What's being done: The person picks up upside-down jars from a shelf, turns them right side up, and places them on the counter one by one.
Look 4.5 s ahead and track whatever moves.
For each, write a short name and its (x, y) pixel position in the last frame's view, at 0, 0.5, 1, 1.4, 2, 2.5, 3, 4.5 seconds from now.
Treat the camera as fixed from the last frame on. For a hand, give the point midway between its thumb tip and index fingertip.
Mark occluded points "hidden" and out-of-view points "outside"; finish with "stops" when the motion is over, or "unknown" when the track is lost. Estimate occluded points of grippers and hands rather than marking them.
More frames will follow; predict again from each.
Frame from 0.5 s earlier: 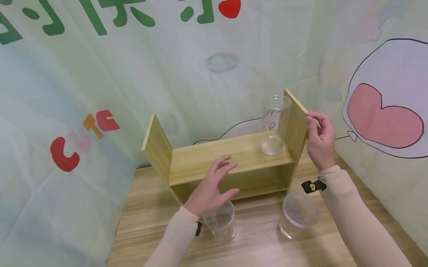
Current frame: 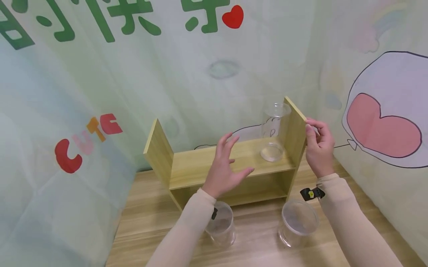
tall clear plastic jar with lid: (274, 132) (274, 132) (274, 132) (277, 133) (273, 138) (262, 145) (250, 151) (231, 169)
left hand: (238, 152) (256, 132) (271, 119) (273, 120) (267, 124) (250, 131) (226, 137) (197, 159)
right hand: (296, 124) (298, 126) (298, 125) (298, 124) (298, 125) (298, 125) (297, 125) (298, 150)

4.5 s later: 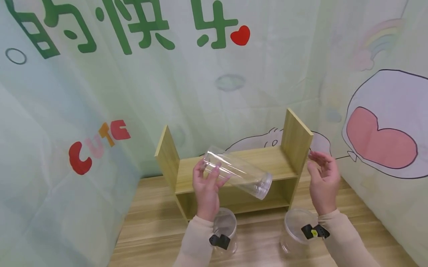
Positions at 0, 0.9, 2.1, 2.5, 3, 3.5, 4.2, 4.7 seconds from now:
tall clear plastic jar with lid: (237, 173) (241, 180) (257, 189) (260, 195) (263, 197) (265, 201) (261, 215) (261, 218)
left hand: (205, 162) (207, 173) (193, 173) (178, 169) (151, 163) (154, 153) stops
right hand: (301, 156) (260, 182) (275, 176) (274, 181) (271, 184) (263, 188) (250, 201) (246, 209)

